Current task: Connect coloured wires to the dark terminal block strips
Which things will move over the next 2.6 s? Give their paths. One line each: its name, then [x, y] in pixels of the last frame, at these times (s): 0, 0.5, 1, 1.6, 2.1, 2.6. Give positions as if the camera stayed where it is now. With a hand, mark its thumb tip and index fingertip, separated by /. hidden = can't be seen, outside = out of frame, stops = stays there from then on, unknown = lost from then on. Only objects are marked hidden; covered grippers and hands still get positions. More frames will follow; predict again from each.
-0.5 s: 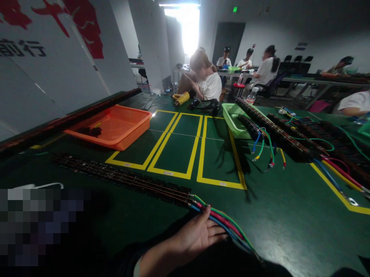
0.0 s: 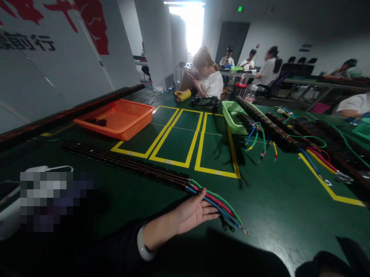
long dark terminal strip with coloured wires: [142, 168] [134, 166] [131, 166] [127, 164] [127, 162] [128, 160]
left hand: [205, 189]/[217, 200] [207, 193]/[213, 199] [205, 189]/[213, 199] [201, 183]/[208, 193] [203, 180]/[210, 188] [200, 182]/[205, 192]

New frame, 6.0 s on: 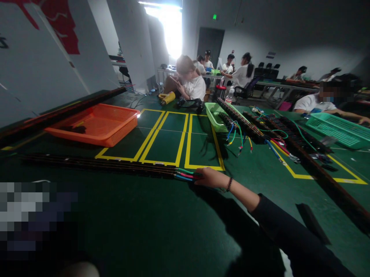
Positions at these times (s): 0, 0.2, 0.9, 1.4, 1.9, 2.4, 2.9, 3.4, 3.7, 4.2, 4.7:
right hand: [196, 184]/[196, 179] [196, 183]/[198, 181] [197, 185]/[195, 183] [200, 192]/[200, 185] [214, 193]/[215, 195] [210, 164]/[211, 160] [207, 176]/[213, 176] [208, 177]/[211, 180] [205, 172]/[210, 174] [201, 183]/[205, 179] [211, 182]/[205, 184]

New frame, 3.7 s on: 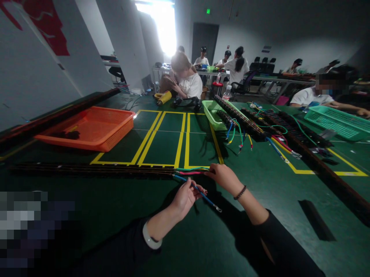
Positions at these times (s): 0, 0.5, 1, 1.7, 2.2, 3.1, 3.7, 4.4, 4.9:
left hand: [191, 178]/[195, 185] [191, 177]/[195, 184] [195, 178]/[202, 187] [198, 181]/[202, 193] [197, 180]/[203, 193] [195, 177]/[202, 182] [195, 179]/[196, 183] [194, 177]/[199, 183] [194, 177]/[201, 185]
right hand: [205, 173]/[211, 174] [202, 185]/[206, 181] [212, 184]/[206, 185] [202, 177]/[202, 163] [199, 181]/[199, 178] [195, 181]/[200, 186] [197, 189]/[196, 189] [210, 188]/[205, 186] [207, 168]/[206, 166]

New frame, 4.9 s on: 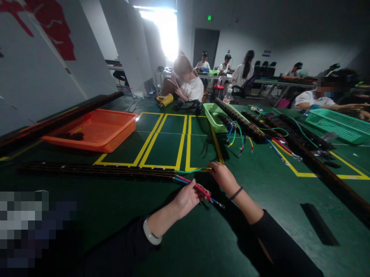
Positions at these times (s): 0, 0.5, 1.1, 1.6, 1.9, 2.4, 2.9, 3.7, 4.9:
left hand: [196, 179]/[203, 186] [196, 180]/[201, 187] [196, 178]/[201, 183] [194, 178]/[199, 186] [195, 179]/[199, 185] [196, 178]/[201, 184] [205, 191]/[207, 193] [213, 208]/[206, 198] [197, 179]/[201, 181]
right hand: [208, 170]/[207, 167] [200, 188]/[211, 190] [206, 182]/[213, 186] [206, 174]/[212, 176] [203, 179]/[211, 179] [212, 193]/[202, 188] [212, 188]/[205, 191] [202, 184]/[203, 179] [199, 185]/[203, 184]

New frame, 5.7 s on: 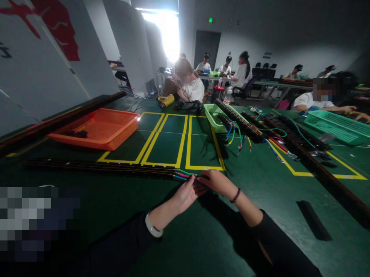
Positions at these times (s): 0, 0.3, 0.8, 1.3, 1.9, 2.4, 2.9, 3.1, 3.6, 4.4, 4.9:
left hand: [195, 176]/[200, 178] [196, 176]/[200, 179] [196, 177]/[197, 180] [196, 177]/[204, 181] [196, 176]/[205, 182] [194, 176]/[199, 182] [193, 175]/[200, 180] [193, 176]/[198, 181] [193, 175]/[201, 178] [193, 174]/[201, 177] [200, 182]/[204, 185]
right hand: [198, 178]/[202, 182] [199, 181]/[203, 183] [202, 187]/[197, 182] [207, 198]/[213, 194] [212, 192]/[215, 194] [209, 163]/[211, 163] [205, 175]/[208, 173] [201, 186]/[207, 187] [205, 175]/[209, 176] [206, 185]/[203, 180] [207, 180]/[206, 182]

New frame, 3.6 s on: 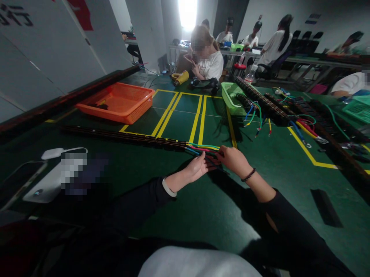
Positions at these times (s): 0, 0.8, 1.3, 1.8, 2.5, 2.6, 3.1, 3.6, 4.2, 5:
left hand: [205, 152]/[213, 156] [205, 151]/[213, 155] [212, 159]/[216, 162] [213, 159]/[215, 164] [206, 151]/[215, 157] [204, 150]/[211, 154] [205, 151]/[206, 154] [204, 150]/[209, 154] [205, 151]/[209, 155] [206, 152]/[209, 154]
right hand: [217, 154]/[221, 155] [217, 162]/[215, 158] [219, 158]/[217, 161] [209, 155]/[208, 142] [206, 152]/[210, 153] [206, 152]/[210, 155] [208, 159]/[206, 154] [217, 162]/[218, 158] [222, 143]/[225, 145] [212, 161]/[216, 158]

